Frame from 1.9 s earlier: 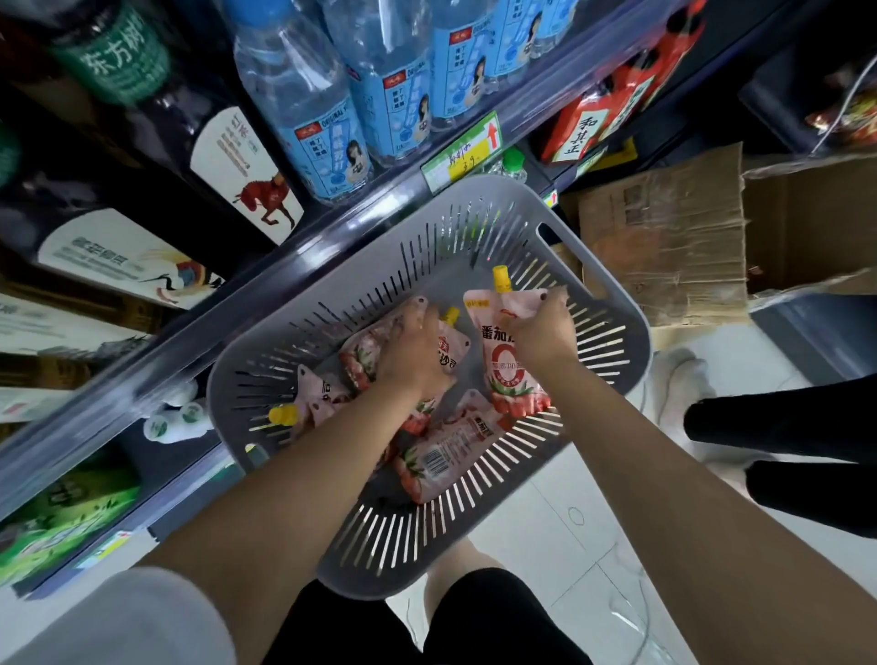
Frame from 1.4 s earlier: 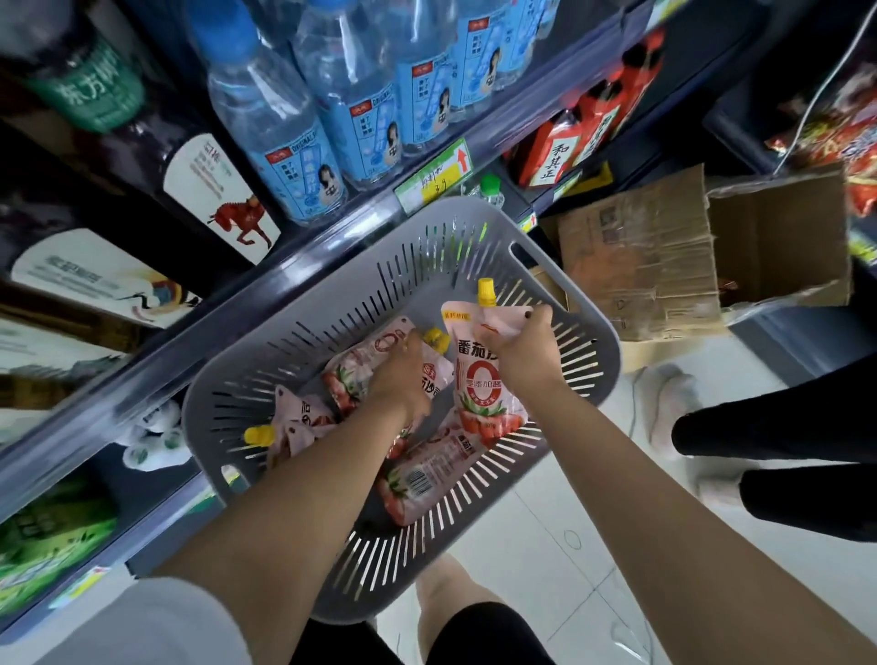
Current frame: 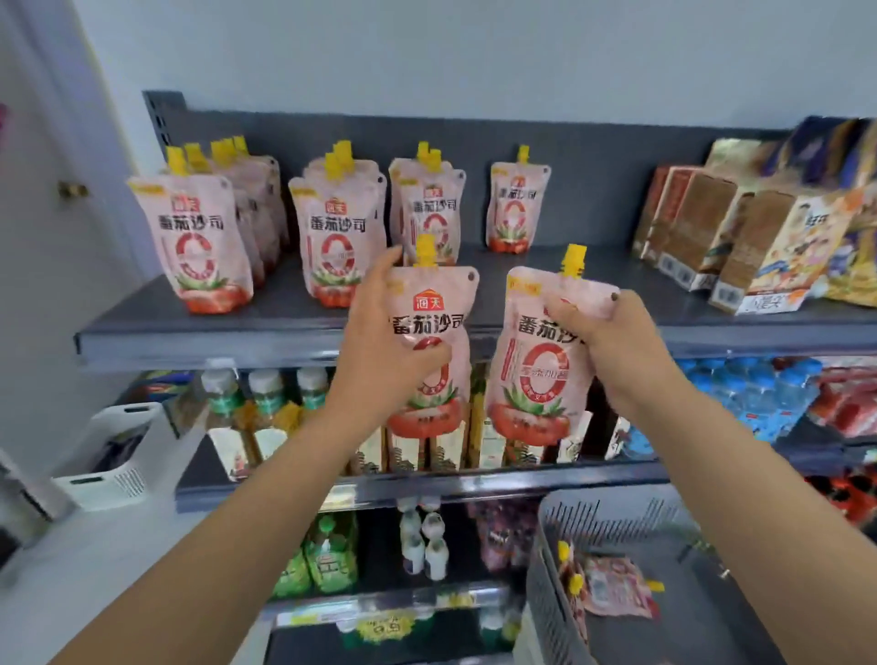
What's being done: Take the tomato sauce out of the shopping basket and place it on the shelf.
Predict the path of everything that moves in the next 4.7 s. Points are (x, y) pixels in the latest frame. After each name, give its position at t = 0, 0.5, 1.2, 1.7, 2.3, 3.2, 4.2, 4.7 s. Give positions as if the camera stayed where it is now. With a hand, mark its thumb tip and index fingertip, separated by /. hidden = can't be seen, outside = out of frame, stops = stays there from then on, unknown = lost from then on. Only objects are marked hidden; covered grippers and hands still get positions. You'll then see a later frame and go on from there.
pink tomato sauce pouch with yellow cap: (544, 357) (518, 250) (502, 250) (499, 251) (471, 248) (441, 240) stops
pink tomato sauce pouch with yellow cap: (428, 350) (441, 222) (440, 228) (441, 222) (424, 173) stops
left hand: (452, 342)/(406, 251) (469, 207)/(409, 139) (458, 230)/(421, 168) (455, 259)/(415, 186) (481, 285)/(453, 207) (450, 279)/(419, 198) (440, 284)/(401, 195) (448, 283)/(405, 212)
right hand: (543, 302)/(561, 303) (516, 193)/(527, 192) (500, 206)/(519, 195) (496, 214)/(507, 203) (469, 207)/(475, 199) (436, 258)/(458, 225) (433, 295)/(443, 228) (486, 267)/(511, 231)

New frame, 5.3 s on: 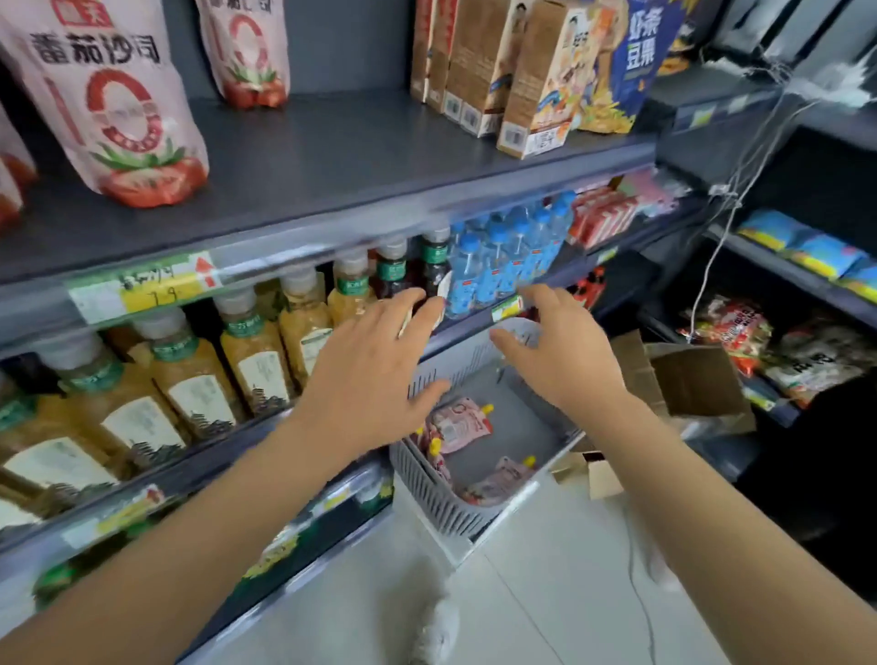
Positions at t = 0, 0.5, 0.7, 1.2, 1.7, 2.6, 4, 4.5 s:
pink tomato sauce pouch with yellow cap: (497, 483) (497, 483) (497, 483) (503, 482) (493, 474) (503, 444) (507, 387) (539, 259)
pink tomato sauce pouch with yellow cap: (440, 466) (440, 466) (440, 466) (440, 466) (440, 466) (440, 466) (472, 412) (482, 276)
left hand: (446, 381)/(432, 301) (487, 422)/(470, 380) (475, 433)/(466, 393) (468, 455)/(456, 425) (467, 459)/(456, 430) (482, 441)/(480, 432) (467, 402)/(464, 394) (475, 232)/(476, 210)
right hand: (492, 327)/(520, 288) (522, 383)/(534, 367) (509, 392)/(522, 378) (512, 470)/(517, 474) (503, 451)/(503, 441) (514, 452)/(494, 434) (499, 373)/(512, 380) (523, 215)/(541, 227)

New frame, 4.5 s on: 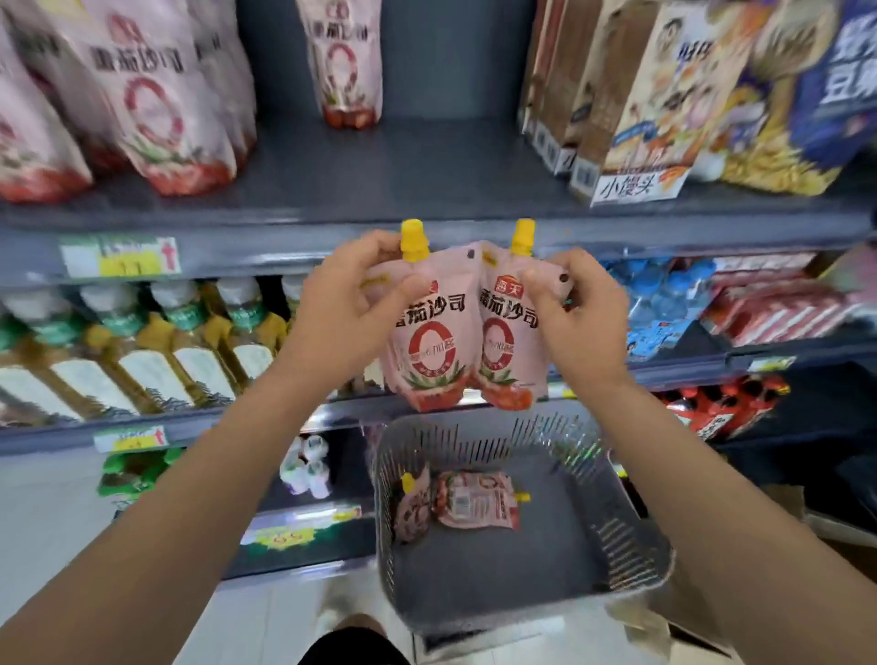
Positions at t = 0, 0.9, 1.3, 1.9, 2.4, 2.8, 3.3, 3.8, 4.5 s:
pink tomato sauce pouch with yellow cap: (514, 329) (400, 54) (365, 32) (353, 20) (358, 14) (364, 22) outside (330, 35) (324, 50)
pink tomato sauce pouch with yellow cap: (429, 329) outside (324, 44) (344, 59) (344, 65) (340, 62) outside stops
left hand: (428, 275)/(426, 247) outside outside outside (308, 44)/outside (307, 44)/outside outside outside (302, 14)/(290, 11)
right hand: (529, 269)/(542, 290) outside outside outside outside outside outside outside outside

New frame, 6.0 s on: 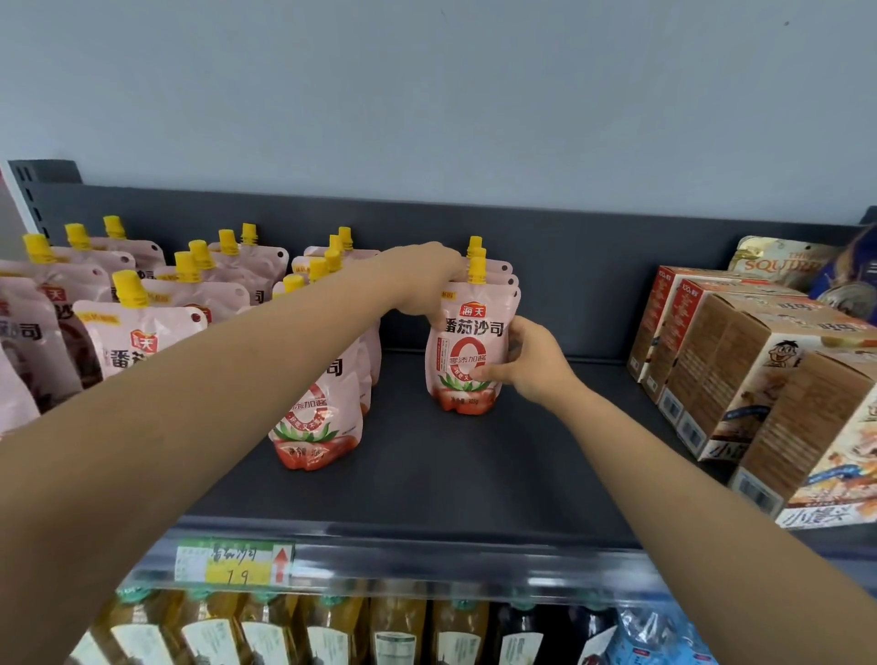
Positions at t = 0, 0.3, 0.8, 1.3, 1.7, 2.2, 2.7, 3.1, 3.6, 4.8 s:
pink tomato sauce pouch with yellow cap: (470, 347) (470, 349) (511, 414) hidden hidden hidden hidden hidden hidden hidden
left hand: (451, 325)/(454, 295) (453, 327)/(459, 279) (647, 595)/(599, 458) outside outside outside outside outside outside outside
right hand: (468, 375)/(478, 332) (471, 378)/(500, 335) (682, 520)/(710, 477) outside outside outside outside outside outside outside

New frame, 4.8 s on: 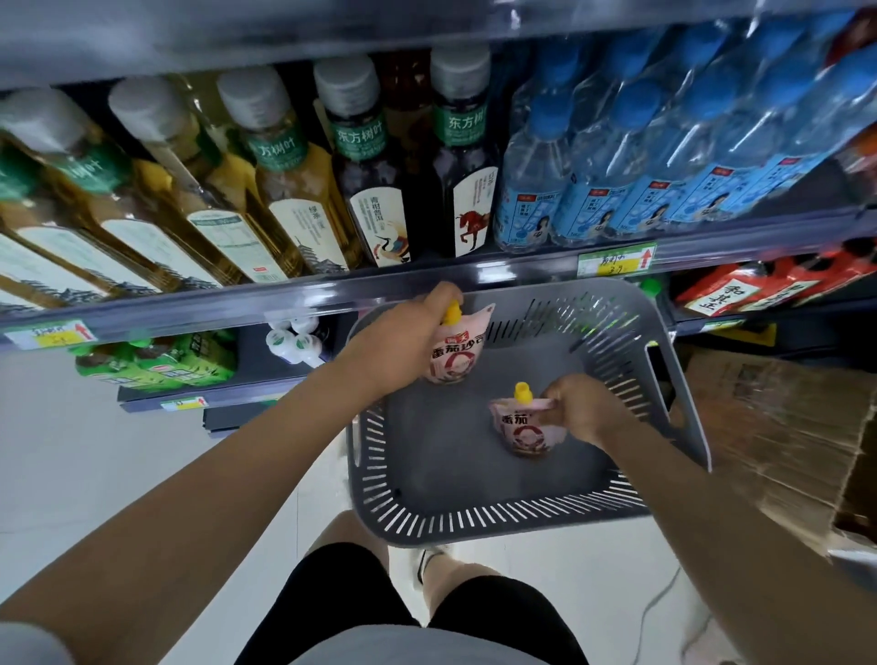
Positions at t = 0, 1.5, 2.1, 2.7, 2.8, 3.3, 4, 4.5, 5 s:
pink tomato sauce pouch with yellow cap: (456, 346) outside hidden hidden hidden hidden outside outside outside
pink tomato sauce pouch with yellow cap: (529, 425) hidden hidden outside outside outside outside outside outside

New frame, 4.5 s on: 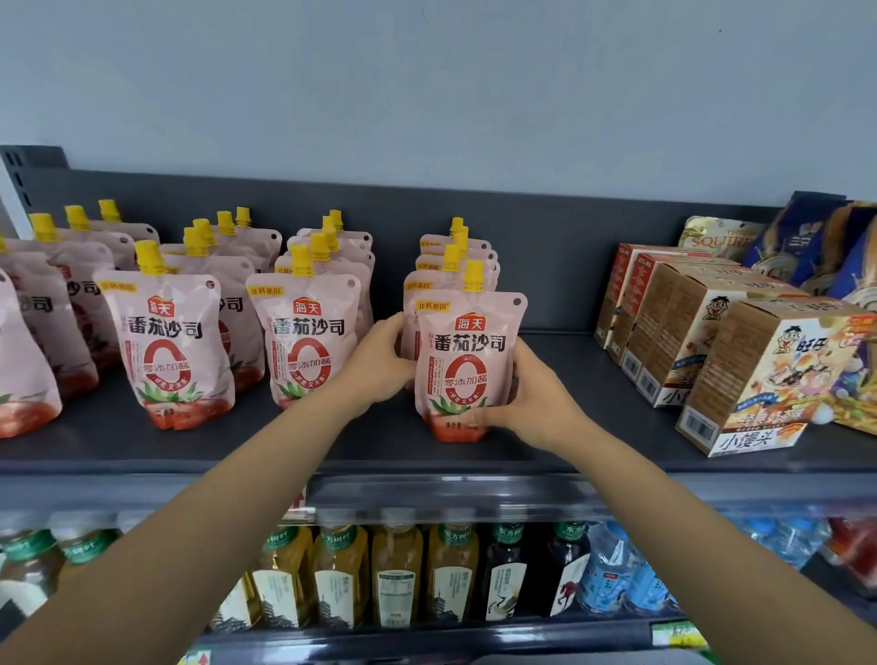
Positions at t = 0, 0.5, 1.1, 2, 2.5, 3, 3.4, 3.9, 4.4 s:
pink tomato sauce pouch with yellow cap: (422, 322) (434, 296) (431, 319) stops
pink tomato sauce pouch with yellow cap: (166, 350) (166, 350) (166, 350) (166, 350) (166, 350) (164, 347) (179, 349) (189, 347) (197, 346)
left hand: (435, 360)/(431, 316) (452, 357)/(447, 312) (447, 390)/(444, 363) (405, 410)/(391, 354) (191, 382)/(126, 313) (155, 365)/(87, 272) (121, 331)/(143, 329) (151, 392)/(160, 341) (148, 416)/(168, 388)
right hand: (464, 417)/(477, 345) (466, 413)/(481, 346) (460, 409)/(484, 352) (466, 377)/(524, 323) (241, 379)/(264, 339) (208, 328)/(227, 324) (209, 326)/(233, 326) (207, 361)/(229, 346) (174, 424)/(228, 364)

